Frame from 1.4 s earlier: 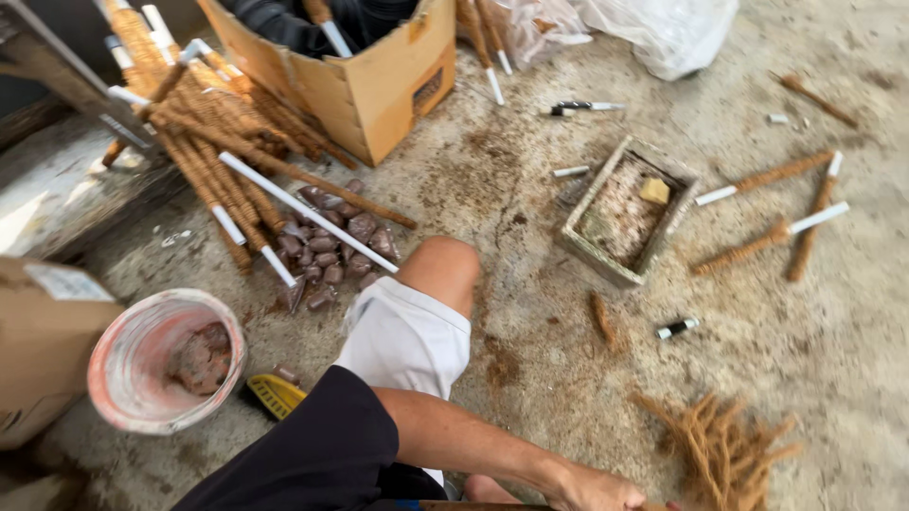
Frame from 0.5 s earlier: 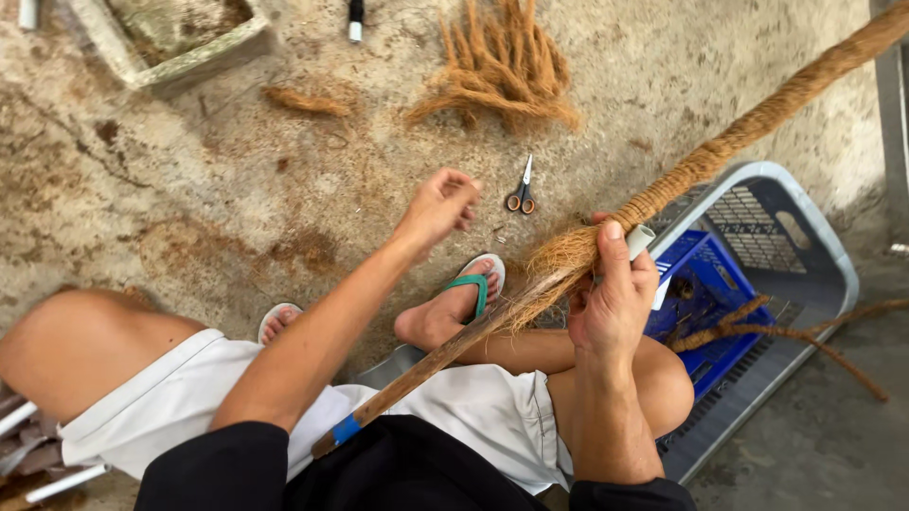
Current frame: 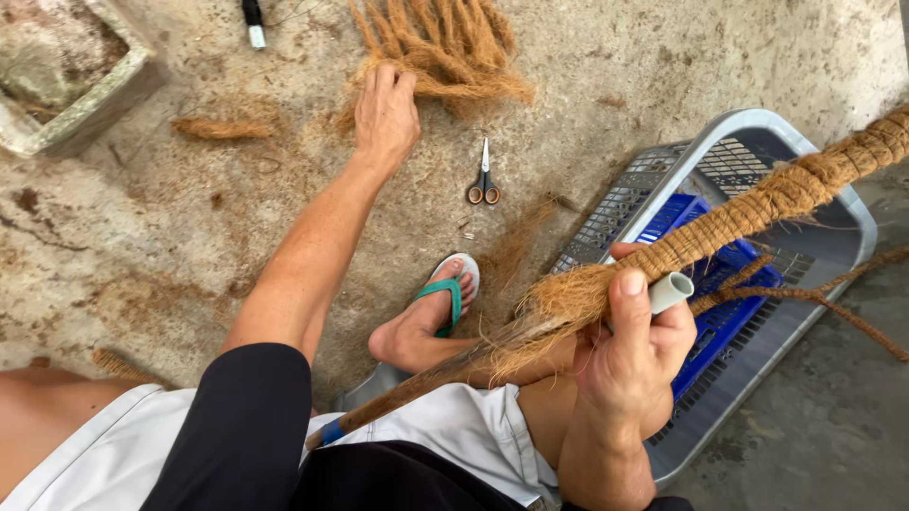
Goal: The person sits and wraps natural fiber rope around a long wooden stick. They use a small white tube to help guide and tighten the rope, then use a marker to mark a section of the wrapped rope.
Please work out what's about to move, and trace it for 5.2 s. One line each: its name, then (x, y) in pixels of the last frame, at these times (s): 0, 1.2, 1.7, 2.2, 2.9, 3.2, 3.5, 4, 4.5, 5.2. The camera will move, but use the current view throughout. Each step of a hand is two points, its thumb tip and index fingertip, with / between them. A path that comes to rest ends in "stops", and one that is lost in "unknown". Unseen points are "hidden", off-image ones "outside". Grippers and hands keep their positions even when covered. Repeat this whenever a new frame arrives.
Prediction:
long wooden stick wrapped in coir fiber: (660, 258) (617, 238) (583, 258) (517, 250) (513, 267) (476, 276) (476, 279) (481, 287) (487, 281) (499, 307)
small white tube with black thread: (660, 295) (599, 281) (565, 306) (537, 281) (513, 308) (489, 308) (491, 308) (494, 318) (500, 297) (495, 333)
loose strand of coir fiber: (433, 88) (375, 146) (334, 159) (400, 218) (337, 191) (323, 174) stops
left hand: (405, 95)/(410, 83) (334, 189)/(337, 187) (267, 237)/(271, 236) (298, 306)/(299, 306) (389, 334)/(414, 291) (402, 323)/(452, 320) (418, 339)/(445, 352) (434, 362)/(440, 372) (428, 362)/(443, 355) (429, 385)/(452, 355)
right hand: (633, 278)/(623, 257) (571, 271)/(563, 250) (538, 297)/(528, 272) (507, 280)/(490, 249) (487, 313)/(478, 270) (461, 309)/(455, 273) (462, 316)/(458, 270) (475, 330)/(463, 278) (503, 312)/(473, 274) (506, 346)/(476, 302)

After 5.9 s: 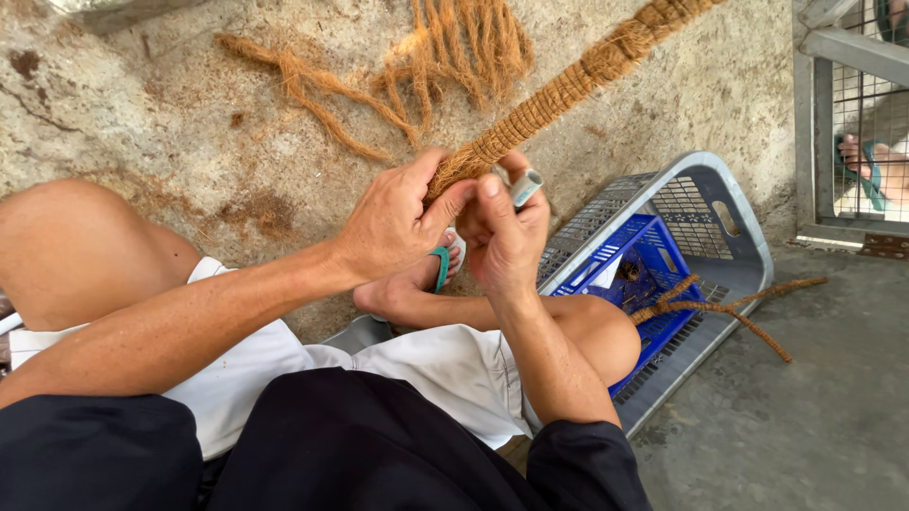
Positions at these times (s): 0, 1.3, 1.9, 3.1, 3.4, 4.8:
long wooden stick wrapped in coir fiber: (497, 142) (595, 111) (514, 55) outside outside (302, 42)
small white tube with black thread: (521, 190) (548, 193) (488, 142) (377, 78) (361, 59) (392, 50)
left hand: (471, 189)/(457, 168) (494, 193)/(501, 190) (441, 159)/(456, 127) (285, 109)/(255, 63) (278, 76)/(230, 37) (249, 78)/(322, 120)
right hand: (495, 182)/(498, 158) (533, 181)/(516, 143) (526, 97)/(488, 130) (333, 64)/(339, 66) (293, 27)/(312, 20) (357, 34)/(333, 19)

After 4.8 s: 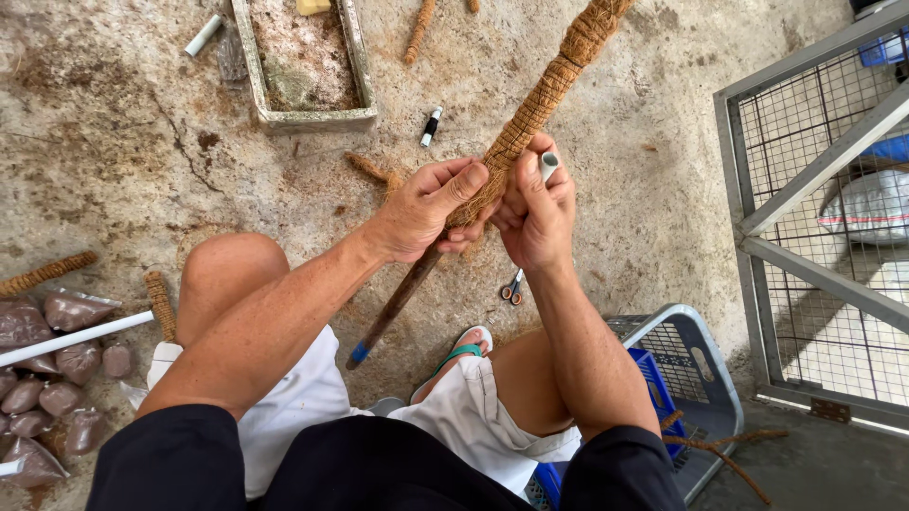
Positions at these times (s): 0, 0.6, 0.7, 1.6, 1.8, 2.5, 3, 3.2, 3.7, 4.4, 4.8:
long wooden stick wrapped in coir fiber: (500, 159) (485, 133) (490, 131) (508, 158) (510, 153) (501, 156) (488, 142) (496, 138) (526, 157) (525, 160) (507, 151)
small white tube with black thread: (544, 169) (519, 154) (514, 159) (533, 175) (530, 177) (523, 180) (511, 167) (503, 168) (532, 183) (527, 186) (520, 178)
left hand: (475, 169)/(488, 198) (482, 165)/(478, 152) (483, 161)/(475, 144) (465, 174)/(489, 191) (459, 161)/(496, 170) (472, 177)/(473, 187) (474, 179)/(456, 172) (475, 180)/(454, 170) (471, 175)/(478, 187) (480, 200)/(507, 168) (480, 192)/(493, 170)
right hand: (533, 159)/(514, 153) (515, 148)/(505, 146) (500, 148)/(495, 145) (508, 180)/(492, 158) (503, 179)/(490, 158) (538, 158)/(503, 149) (497, 161)/(492, 157) (486, 163)/(484, 156) (509, 186)/(507, 163) (504, 191)/(507, 176) (498, 173)/(500, 167)

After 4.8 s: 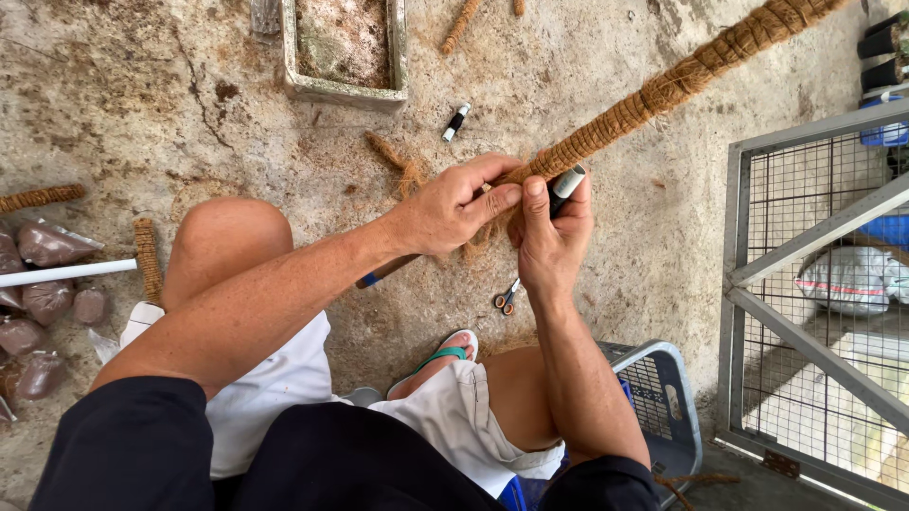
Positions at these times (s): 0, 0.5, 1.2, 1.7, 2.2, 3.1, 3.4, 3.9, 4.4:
long wooden stick wrapped in coir fiber: (554, 160) (532, 157) (510, 141) (535, 150) (541, 169) (519, 154) (536, 149) (533, 167) (531, 166)
small white tube with black thread: (561, 190) (559, 183) (541, 176) (554, 184) (565, 196) (564, 173) (558, 177) (559, 188) (570, 179)
left hand: (520, 196)/(533, 177) (517, 183)/(523, 166) (503, 164)/(493, 137) (504, 184)/(503, 155) (509, 177)/(517, 200) (520, 176)/(507, 160) (515, 176)/(508, 156) (502, 164)/(519, 193) (514, 187)/(521, 188)
right hand: (541, 181)/(543, 175) (577, 165)/(550, 167) (522, 163)/(521, 171) (525, 164)/(527, 165) (531, 186)/(530, 161) (570, 163)/(555, 172) (539, 155)/(533, 157) (537, 181)/(530, 169) (566, 174)/(542, 165)

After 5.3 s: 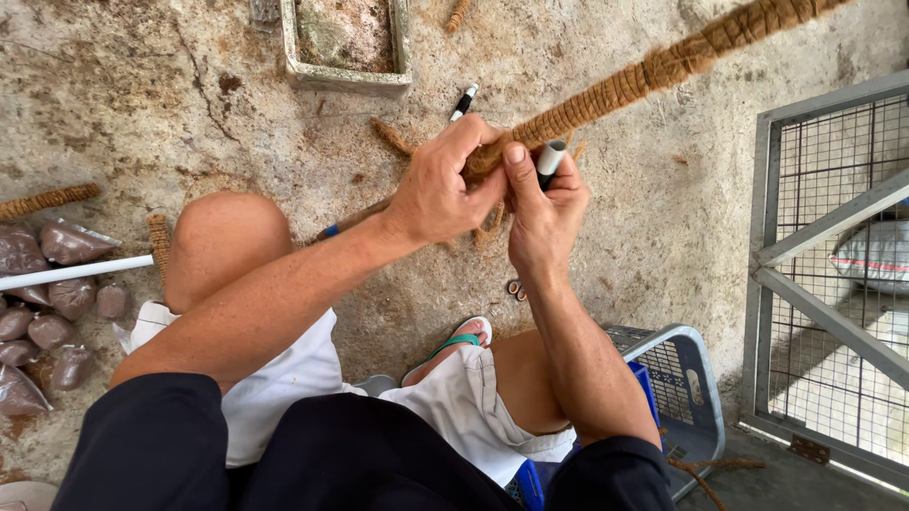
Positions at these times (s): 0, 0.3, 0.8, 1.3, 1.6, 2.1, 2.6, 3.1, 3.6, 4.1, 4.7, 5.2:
long wooden stick wrapped in coir fiber: (540, 131) (540, 144) (532, 139) (522, 135) (536, 136) (535, 143) (535, 141) (521, 143) (518, 149) (512, 135) (499, 129) (524, 148)
small white tube with black thread: (547, 163) (562, 168) (555, 163) (535, 159) (554, 159) (560, 160) (555, 159) (554, 155) (559, 175) (551, 158) (526, 158) (557, 168)
left hand: (510, 168)/(501, 148) (498, 154)/(512, 171) (519, 172)/(511, 173) (518, 162)/(496, 154) (504, 176)/(495, 169) (510, 158)/(533, 156) (512, 160)/(529, 153) (499, 150)/(525, 147) (500, 162)/(521, 159) (508, 154)/(513, 135) (497, 150)/(485, 125) (490, 134)/(508, 143)
right hand: (523, 149)/(520, 159) (532, 161)/(532, 163) (561, 154)/(532, 145) (548, 150)/(514, 141) (545, 151)/(531, 138) (548, 160)/(533, 142) (545, 157)/(538, 123) (562, 152)/(537, 134) (524, 172)/(531, 153) (554, 156)/(537, 146) (503, 149)/(511, 134) (530, 164)/(530, 150)

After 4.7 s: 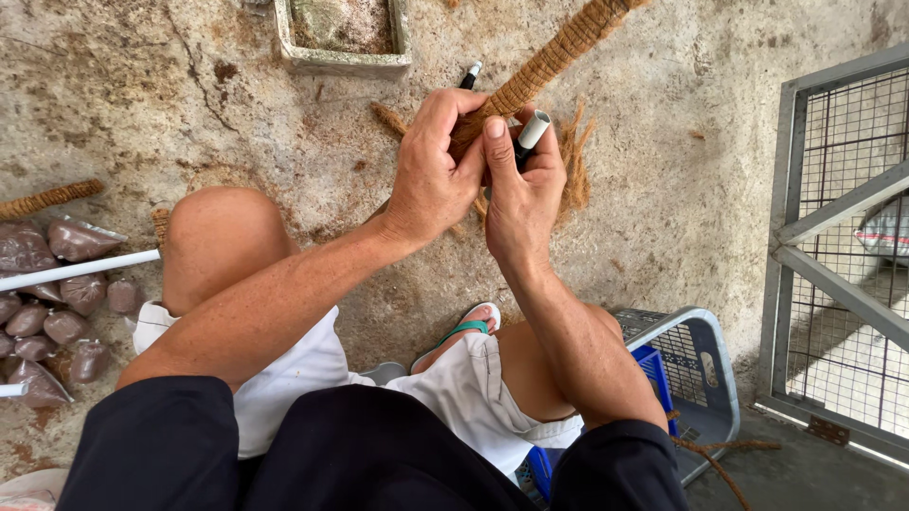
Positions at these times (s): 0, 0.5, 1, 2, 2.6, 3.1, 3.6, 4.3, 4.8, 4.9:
long wooden stick wrapped in coir fiber: (497, 108) (524, 127) (532, 133) (528, 119) (540, 133) (544, 131) (545, 128) (550, 126) (541, 139) (531, 135)
small white tube with black thread: (527, 138) (560, 148) (565, 149) (555, 141) (568, 148) (558, 154) (559, 155) (563, 151) (566, 156) (562, 146)
left hand: (495, 130)/(482, 104) (488, 114)/(507, 122) (505, 150)/(510, 163) (513, 145)/(495, 130) (495, 149)/(496, 172) (500, 143)/(507, 168) (502, 154)/(505, 159) (509, 164)/(495, 145) (502, 151)/(495, 169) (498, 143)/(490, 163)
right hand: (502, 129)/(510, 113) (531, 145)/(532, 129) (538, 150)/(536, 131) (526, 132)/(527, 120) (533, 146)/(532, 124) (527, 157)/(526, 132) (582, 138)/(541, 127) (531, 144)/(530, 122) (533, 160)/(533, 128) (539, 168)/(537, 122)

